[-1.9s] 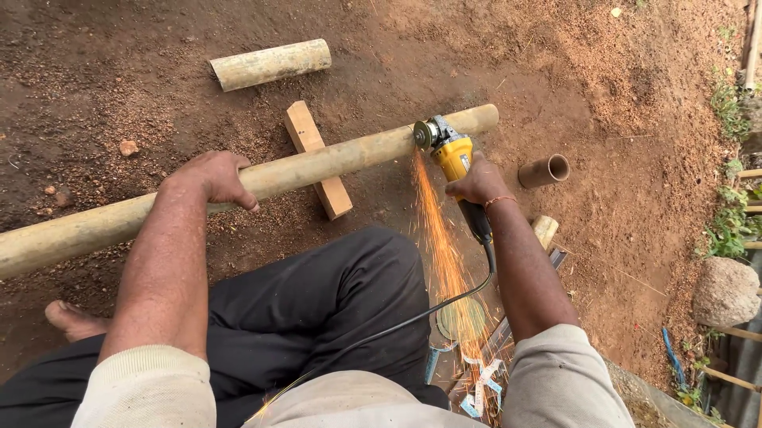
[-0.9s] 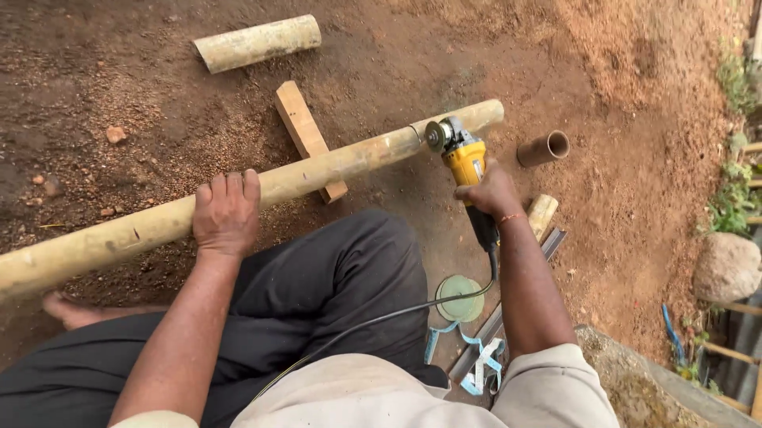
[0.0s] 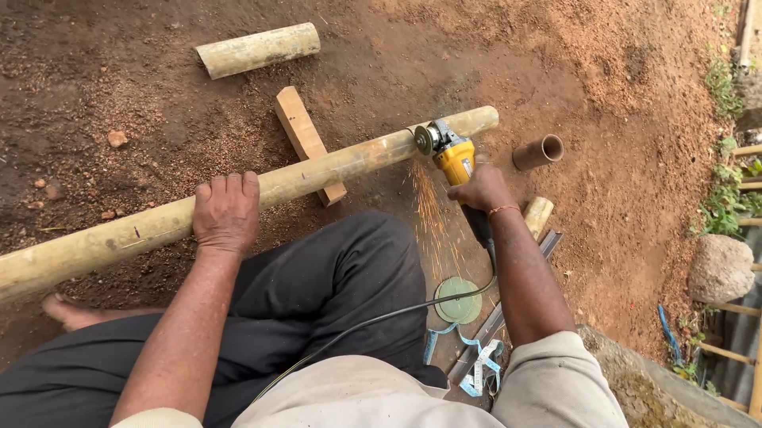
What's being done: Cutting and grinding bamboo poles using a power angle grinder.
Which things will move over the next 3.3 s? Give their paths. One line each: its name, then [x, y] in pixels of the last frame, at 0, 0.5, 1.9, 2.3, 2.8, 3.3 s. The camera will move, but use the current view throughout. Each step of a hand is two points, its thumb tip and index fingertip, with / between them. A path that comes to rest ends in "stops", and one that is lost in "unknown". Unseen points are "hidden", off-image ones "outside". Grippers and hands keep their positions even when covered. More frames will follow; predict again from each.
yellow angle grinder: [457, 165] [469, 199] [467, 171] [410, 127] [386, 132] [385, 131]
long bamboo pole: [244, 196] [203, 192] [121, 147] [122, 112] stops
small worn cutting disc: [423, 140] [452, 158] [495, 108] [429, 59] [410, 66] [421, 60]
metal lock nut: hidden hidden [496, 107] [476, 93] [449, 75] [421, 56]
left hand: [248, 195]/[245, 174] [245, 199]/[233, 167] [227, 166]/[177, 122] [330, 185]/[302, 126] [380, 227]/[370, 194] [371, 244]/[351, 192]
right hand: [451, 197]/[477, 168] [454, 220]/[468, 202] [461, 183]/[440, 180] [409, 126]/[388, 130] [390, 127]/[365, 134] [388, 135]/[363, 120]

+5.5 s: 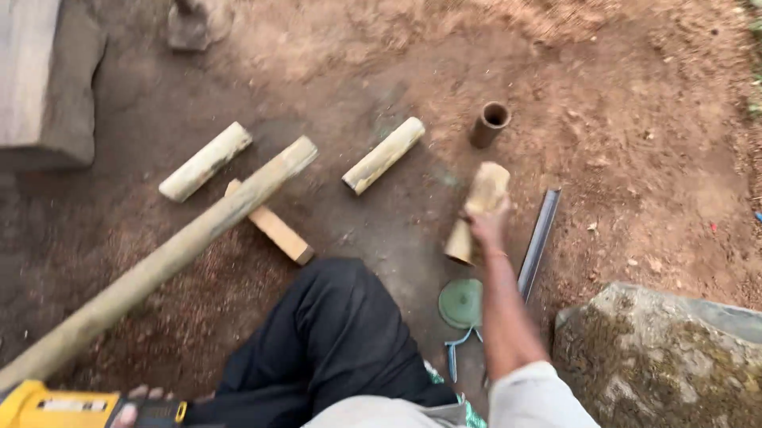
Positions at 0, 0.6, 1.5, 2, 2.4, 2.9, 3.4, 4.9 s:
yellow angle grinder: [71, 410] [89, 407] [110, 416] [91, 422] [134, 351] [173, 359] [1, 423] [235, 386]
short bamboo piece: [383, 156] [383, 156] [395, 135] [195, 157] stops
short bamboo piece: [477, 212] [353, 124] [184, 139] stops
small worn cutting disc: hidden outside outside outside [63, 300] [89, 322] outside [175, 336]
metal lock nut: hidden outside outside outside [27, 388] [89, 322] outside [190, 321]
left hand: [126, 420]/[116, 406] [157, 407]/[140, 386] [165, 418]/[150, 397] [153, 419]/[132, 402] [184, 372]/[192, 347] [154, 370]/[135, 314] outside [227, 362]/[199, 321]
right hand: [461, 209]/[499, 187] [337, 121]/[373, 99] [372, 142]/[389, 124] [188, 204]/[188, 198] outside/[161, 390] [242, 416]/[214, 357] [302, 349]/[302, 334] [166, 378]/[128, 318]

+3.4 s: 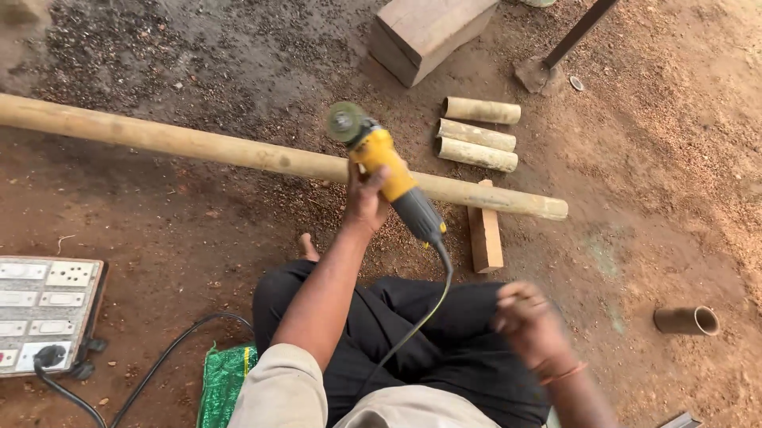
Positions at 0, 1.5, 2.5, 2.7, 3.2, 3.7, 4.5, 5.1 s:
yellow angle grinder: [387, 170] [466, 280] [467, 281] [464, 281] [468, 285] [468, 277] [480, 268] [480, 250]
small worn cutting disc: [344, 120] [467, 219] [475, 217] [475, 217] [474, 218] [469, 215] [482, 209] [485, 199]
metal lock nut: [343, 119] [470, 220] hidden hidden hidden hidden hidden [492, 199]
left hand: [388, 172]/[376, 139] [475, 263]/[462, 225] [473, 258]/[461, 225] [472, 258]/[458, 228] [475, 264]/[466, 229] [476, 262]/[461, 225] [484, 257]/[471, 222] [488, 241]/[466, 205]
right hand: [507, 303]/[503, 295] [446, 235]/[473, 186] [454, 210]/[480, 185] [450, 214]/[465, 190] [455, 214]/[468, 203] [457, 211]/[463, 204] [466, 205]/[479, 190] [466, 197]/[473, 178]

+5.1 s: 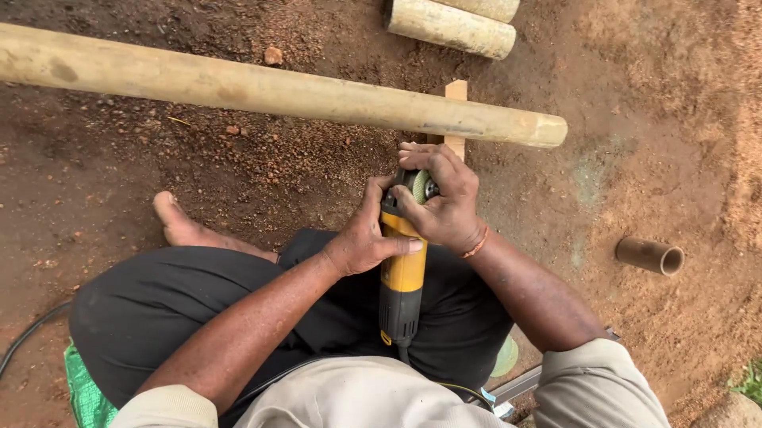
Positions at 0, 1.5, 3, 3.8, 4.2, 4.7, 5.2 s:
yellow angle grinder: [404, 264] [377, 271] [373, 259] [354, 253] [331, 214] [324, 209] [333, 209]
small worn cutting disc: [423, 187] [404, 197] [389, 198] [351, 172] [291, 154] [283, 131] [298, 131]
medium green cutting disc: hidden hidden hidden [492, 326] [492, 326] [499, 296] [499, 303]
metal lock nut: [432, 188] [396, 216] hidden [594, 303] hidden hidden hidden
left hand: [418, 244]/[400, 179] [390, 259]/[383, 192] [384, 243]/[379, 182] [350, 221]/[343, 187] [316, 200]/[304, 150] [310, 186]/[299, 146] [323, 189]/[310, 144]
right hand: [396, 187]/[407, 165] [438, 225]/[420, 182] [379, 237]/[379, 208] [615, 299]/[623, 292] [526, 317]/[543, 306] [490, 322]/[507, 318] [482, 323]/[517, 314]

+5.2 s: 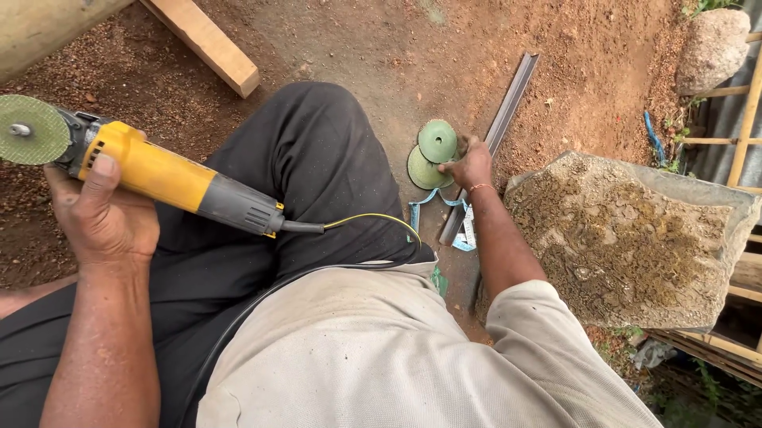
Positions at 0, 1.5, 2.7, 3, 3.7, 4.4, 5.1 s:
yellow angle grinder: [164, 176] [168, 167] [218, 174] [225, 175] [218, 168] [171, 168] [171, 161]
small worn cutting disc: [27, 130] [20, 117] [157, 99] hidden hidden hidden [432, 131]
large green cutting disc: [430, 168] [434, 165] [274, 52] [4, 139] outside outside [450, 46]
medium green cutting disc: [438, 140] [431, 135] [385, 160] stops
left hand: [118, 165]/[75, 134] [119, 153]/[70, 115] [179, 161]/[141, 116] [187, 160]/[147, 111] [176, 155]/[142, 104] [127, 163]/[77, 112] [122, 162]/[80, 98]
right hand: [438, 168]/[462, 137] [426, 173]/[460, 138] [370, 50]/[373, 33] [172, 97]/[172, 80] [157, 72]/[162, 64] outside [482, 61]/[485, 56]

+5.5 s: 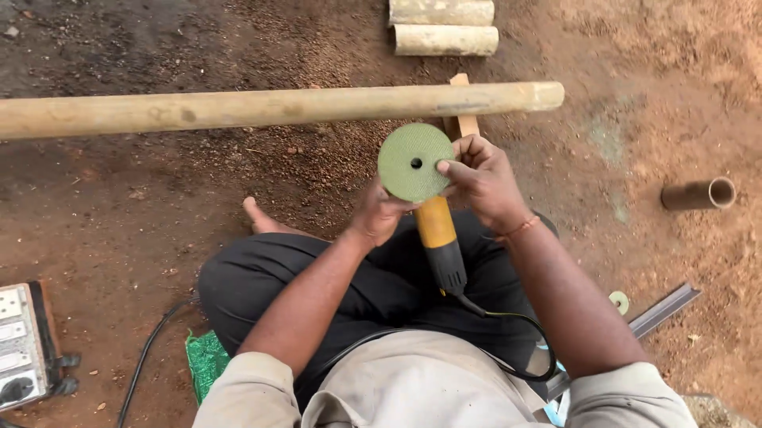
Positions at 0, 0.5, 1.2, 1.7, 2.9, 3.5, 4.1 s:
yellow angle grinder: [436, 224] [431, 216] [432, 221] [392, 196] [421, 220] [413, 214] [404, 218]
large green cutting disc: [417, 163] [416, 149] [418, 151] [371, 136] [406, 154] [392, 151] [383, 151]
metal lock nut: hidden hidden hidden [564, 312] [482, 124] [396, 155] hidden
left hand: [420, 204]/[414, 161] [417, 193]/[404, 148] [418, 195]/[407, 153] [373, 187]/[375, 156] [407, 199]/[405, 153] [401, 194]/[392, 150] [390, 194]/[384, 151]
right hand: [442, 164]/[448, 156] [437, 152]/[448, 149] [440, 155]/[453, 153] [650, 259]/[655, 252] [468, 134]/[473, 120] [404, 167]/[396, 148] [392, 170]/[372, 144]

